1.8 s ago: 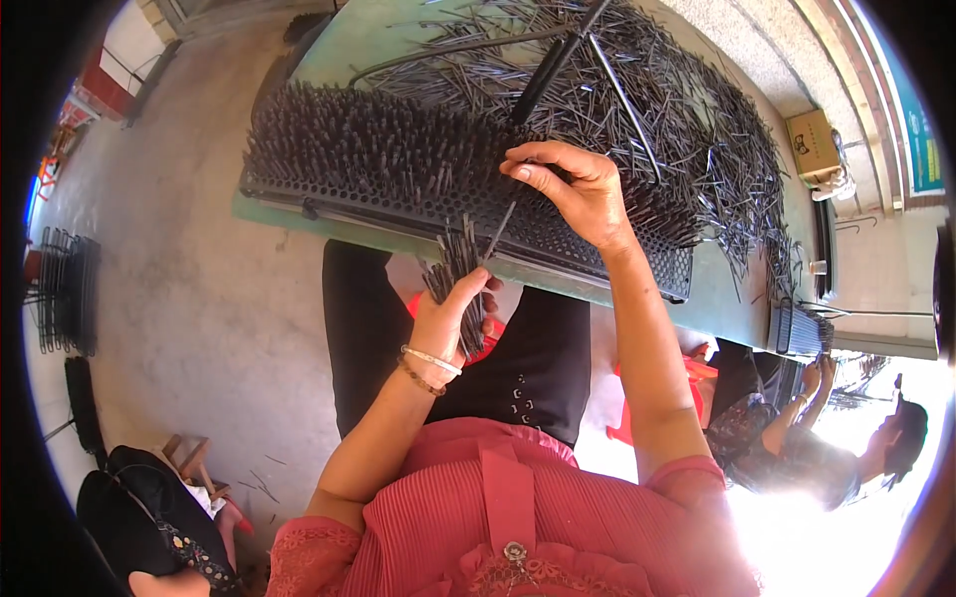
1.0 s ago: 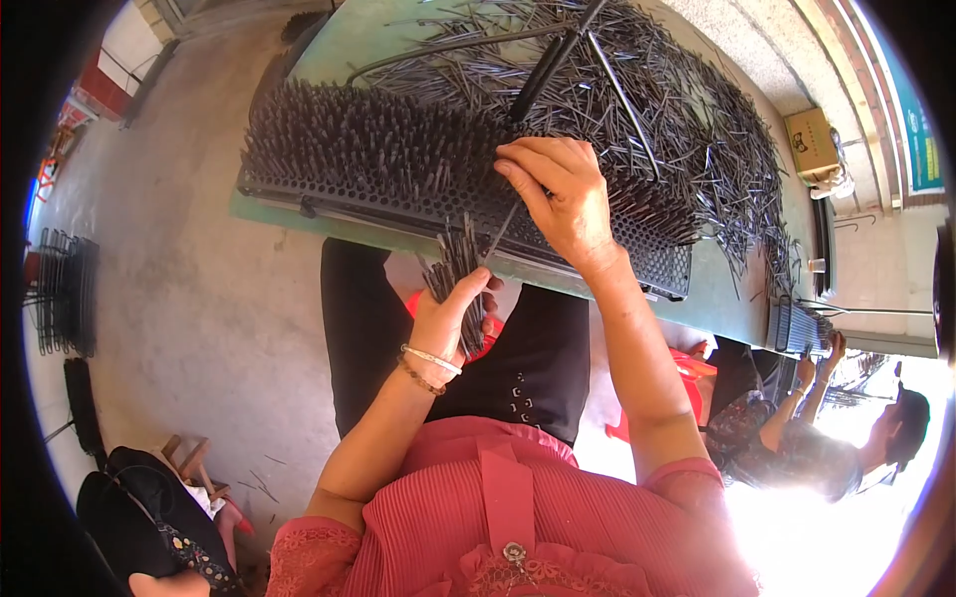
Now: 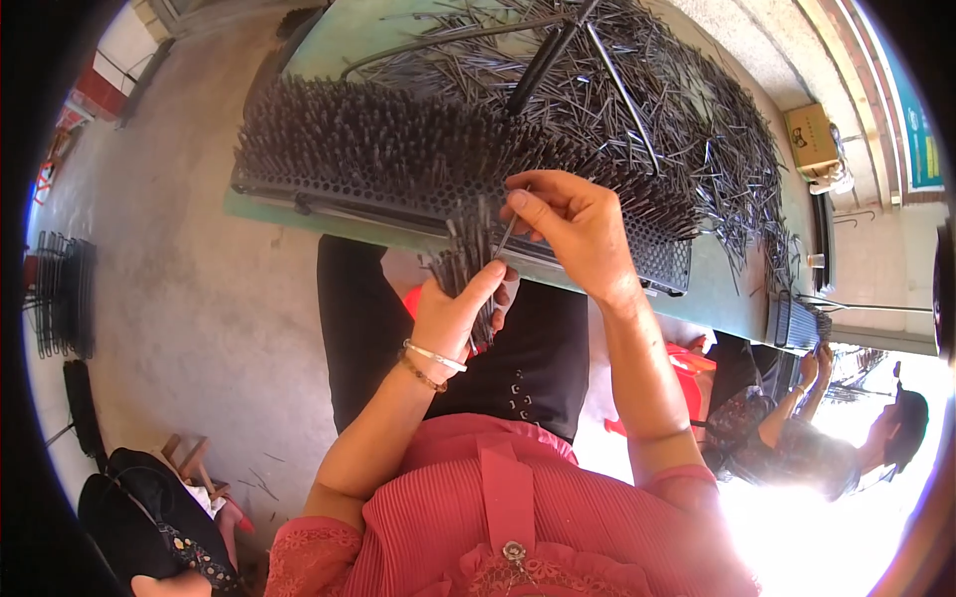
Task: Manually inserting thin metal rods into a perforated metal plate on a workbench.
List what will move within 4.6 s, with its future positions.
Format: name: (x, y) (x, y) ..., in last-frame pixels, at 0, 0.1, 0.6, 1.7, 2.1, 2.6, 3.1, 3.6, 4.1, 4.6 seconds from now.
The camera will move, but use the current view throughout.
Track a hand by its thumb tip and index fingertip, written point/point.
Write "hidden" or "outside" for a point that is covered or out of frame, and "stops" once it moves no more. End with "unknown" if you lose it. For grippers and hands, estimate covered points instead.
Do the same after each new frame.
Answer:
small pinch of thin metal rods: (508, 228) (524, 204) (533, 154) hidden hidden hidden hidden hidden hidden hidden
small pinch of thin metal rods: hidden hidden hidden (561, 188) (548, 164) (534, 159) hidden hidden hidden hidden
small pinch of thin metal rods: hidden hidden hidden hidden hidden hidden (497, 241) (504, 146) (496, 150) (496, 159)
left hand: (496, 265)/(502, 267) (507, 265)/(510, 268) (502, 278)/(506, 267) (511, 280)/(519, 267) (508, 284)/(517, 268) (508, 284)/(514, 271) (496, 275)/(503, 263) (487, 275)/(485, 260) stops
right hand: (521, 193)/(516, 182) (547, 167)/(538, 157) (547, 145)/(545, 123) (578, 169)/(572, 167) (552, 163)/(560, 143) (539, 171)/(541, 146) (503, 225)/(507, 218) (512, 140)/(516, 125) (501, 149)/(504, 131) (504, 160)/(506, 140)

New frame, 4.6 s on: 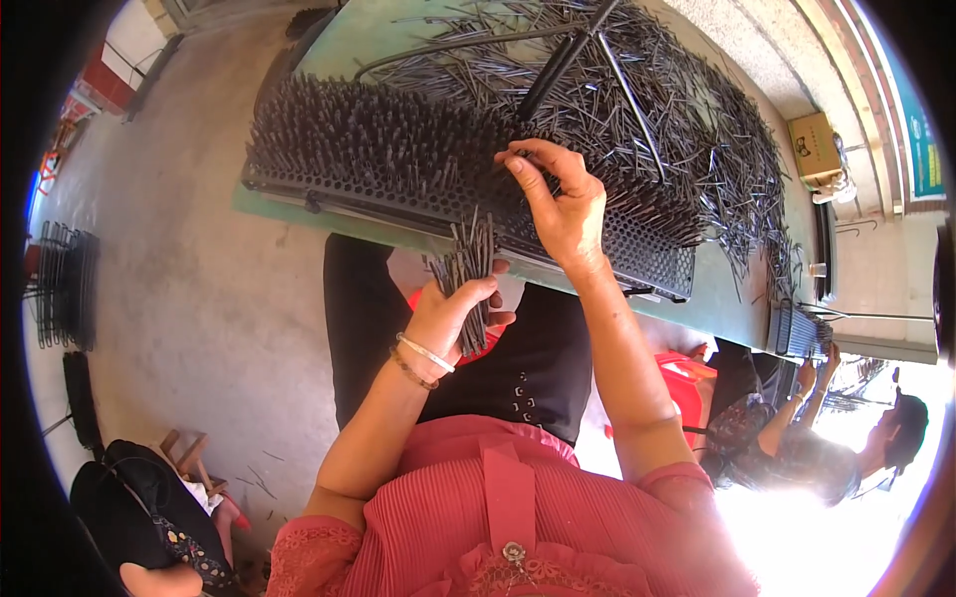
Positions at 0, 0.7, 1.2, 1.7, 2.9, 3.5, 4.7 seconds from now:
small pinch of thin metal rods: hidden hidden (506, 253) (546, 188) hidden hidden hidden
small pinch of thin metal rods: hidden hidden hidden hidden (506, 248) (528, 159) hidden
right hand: (514, 164)/(516, 145) (510, 182)/(511, 159) (512, 238)/(512, 234) (567, 162)/(567, 158) (514, 224)/(512, 209) (530, 158)/(543, 142) (508, 163)/(511, 145)

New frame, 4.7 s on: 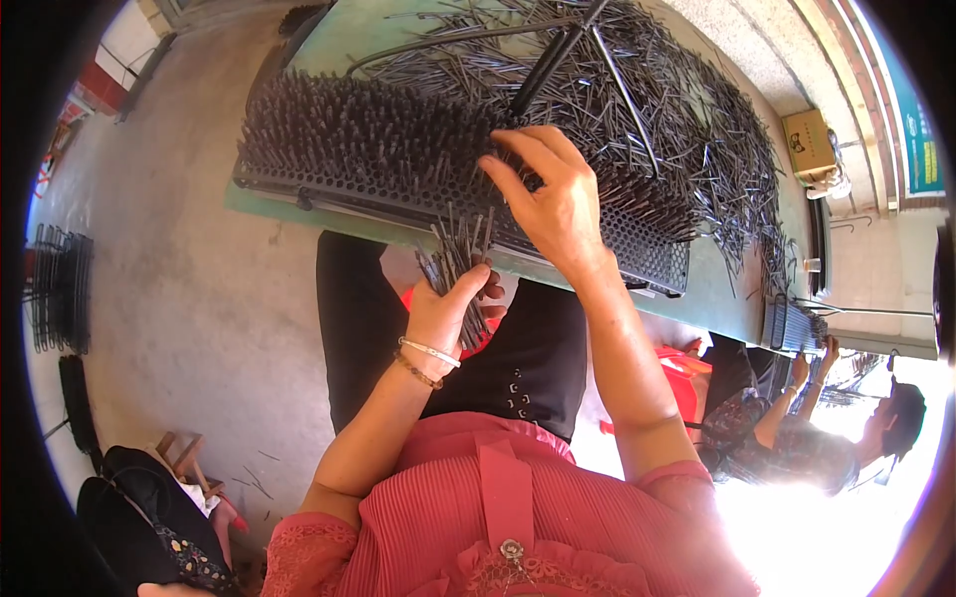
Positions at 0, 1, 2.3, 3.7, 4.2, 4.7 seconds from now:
bundle of thin dark metal rods: (459, 272) (482, 280) (475, 277) (443, 275) (449, 275) (452, 273)
small pinch of thin metal rods: hidden hidden hidden (487, 219) (482, 151) hidden
left hand: (482, 268)/(484, 264) (509, 284)/(517, 270) (493, 276)/(504, 272) (469, 270)/(479, 260) stops
right hand: (502, 158)/(505, 140) (511, 233)/(509, 231) (546, 171)/(552, 158) (514, 179)/(507, 176) (490, 140)/(491, 130) (472, 173)/(476, 153)

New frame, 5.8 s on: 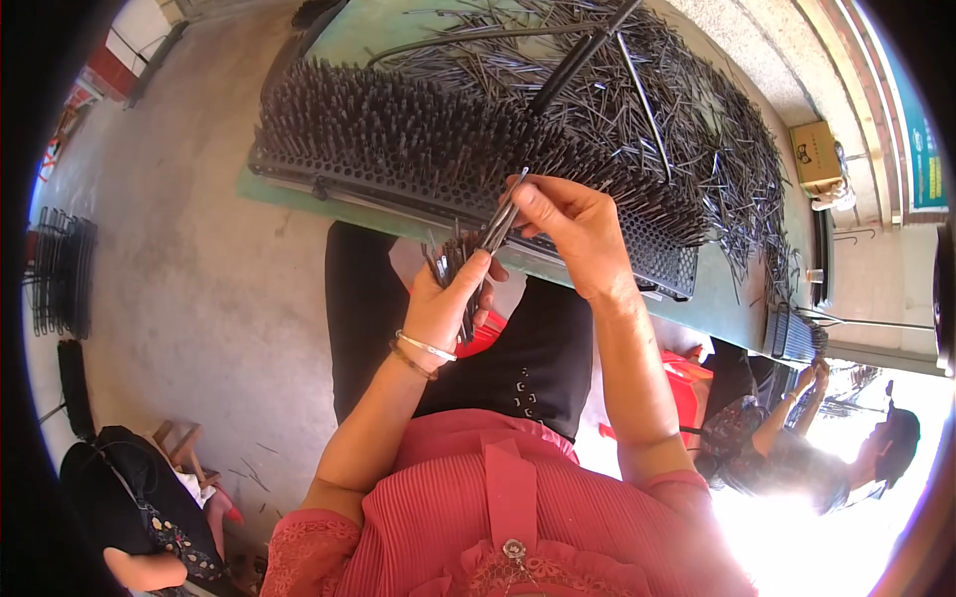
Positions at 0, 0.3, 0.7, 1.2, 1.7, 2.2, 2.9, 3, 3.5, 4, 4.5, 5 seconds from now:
bundle of thin dark metal rods: (457, 269) (454, 269) (448, 272) (444, 269) (441, 271) (436, 273) (445, 277) (451, 276) (445, 273) (454, 277) (465, 280) (465, 282)
small pinch of thin metal rods: (505, 212) (526, 203) (513, 167) (521, 158) (510, 171) hidden hidden hidden hidden hidden hidden hidden
small pinch of thin metal rods: hidden hidden hidden hidden hidden hidden (525, 218) (536, 184) (521, 161) (507, 165) (509, 175) hidden
left hand: (480, 253)/(492, 254) (469, 249)/(482, 250) (458, 252)/(474, 253) (453, 243)/(466, 262) (454, 249)/(468, 258) (442, 241)/(464, 259) (465, 255)/(475, 259) (471, 260)/(480, 263) (467, 261)/(474, 244) (475, 269)/(482, 252) (485, 278)/(489, 254) (486, 282)/(494, 250)
right hand: (520, 193)/(510, 189) (546, 182)/(538, 163) (530, 154)/(526, 128) (533, 147)/(526, 121) (529, 168)/(527, 137) (480, 309)/(458, 287) (542, 198)/(539, 191) (553, 167)/(555, 159) (520, 158)/(529, 146) (507, 164)/(516, 146) (515, 174)/(524, 159) (495, 225)/(489, 212)

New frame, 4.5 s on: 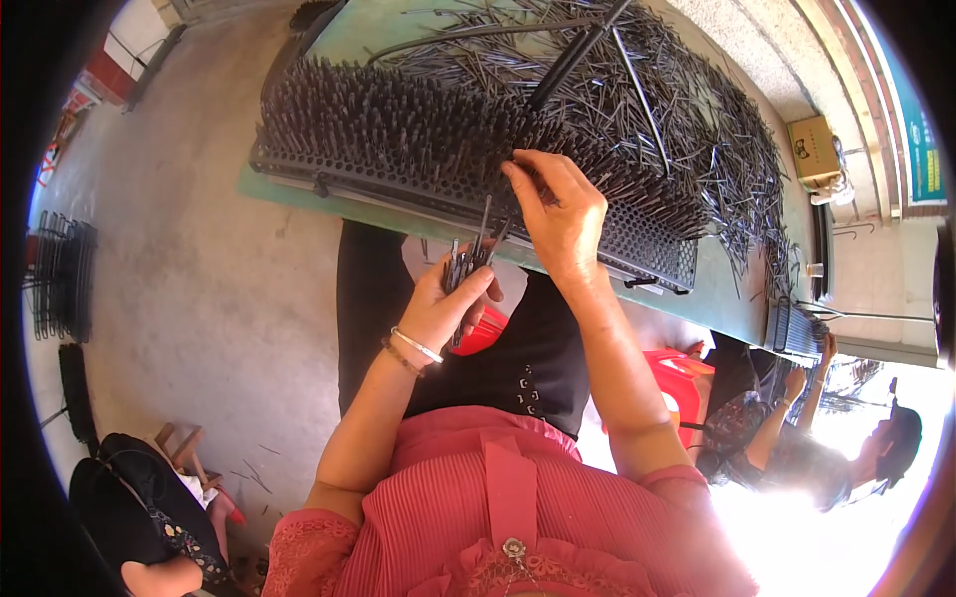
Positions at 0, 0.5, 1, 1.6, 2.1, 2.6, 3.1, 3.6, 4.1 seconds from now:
bundle of thin dark metal rods: (466, 275) (466, 276) (452, 279) (454, 280) (454, 283) (452, 278) (446, 278) (442, 267) (437, 264)
small pinch of thin metal rods: hidden (486, 220) (496, 160) (485, 152) (465, 162) hidden hidden hidden hidden
left hand: (485, 272)/(489, 249) (486, 276)/(494, 244) (482, 279)/(492, 268) (478, 281)/(491, 278) (478, 277)/(490, 277) (477, 276)/(494, 269) (471, 273)/(493, 261) (469, 257)/(480, 253) (456, 257)/(472, 251)
right hand: (514, 168)/(522, 154) (495, 219)/(489, 207) (506, 142)/(506, 141) (491, 140)/(493, 136) (475, 158)/(476, 143) (466, 160)/(464, 145) (465, 230)/(466, 230) (480, 215)/(477, 213) (469, 142)/(482, 108)

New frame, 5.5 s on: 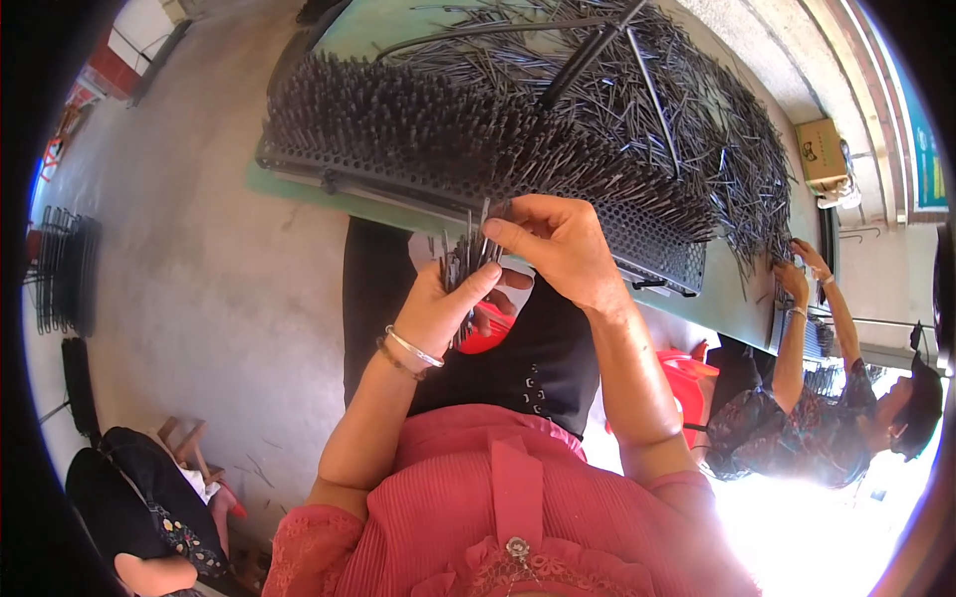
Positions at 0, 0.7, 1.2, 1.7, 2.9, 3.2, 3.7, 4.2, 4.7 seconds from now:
bundle of thin dark metal rods: (466, 270) (465, 273) (465, 272) (462, 272) (462, 273) (462, 271) (460, 273) (473, 279) (484, 281)
small pinch of thin metal rods: (487, 233) (554, 170) (543, 168) (540, 168) (545, 170) (543, 168) (556, 165) (536, 171) (541, 179)
left hand: (491, 264)/(507, 266) (496, 264)/(509, 256) (495, 265)/(507, 258) (491, 264)/(503, 259) (489, 264)/(501, 260) (489, 262)/(501, 258) (490, 264)/(501, 261) (500, 270)/(513, 267) (512, 279)/(525, 277)
right hand: (491, 233)/(491, 226) (566, 159)/(572, 145) (547, 164)/(557, 146) (544, 168)/(554, 148) (547, 170)/(555, 152) (545, 169)/(555, 152) (556, 168)/(568, 153) (538, 175)/(544, 155) (547, 181)/(554, 167)

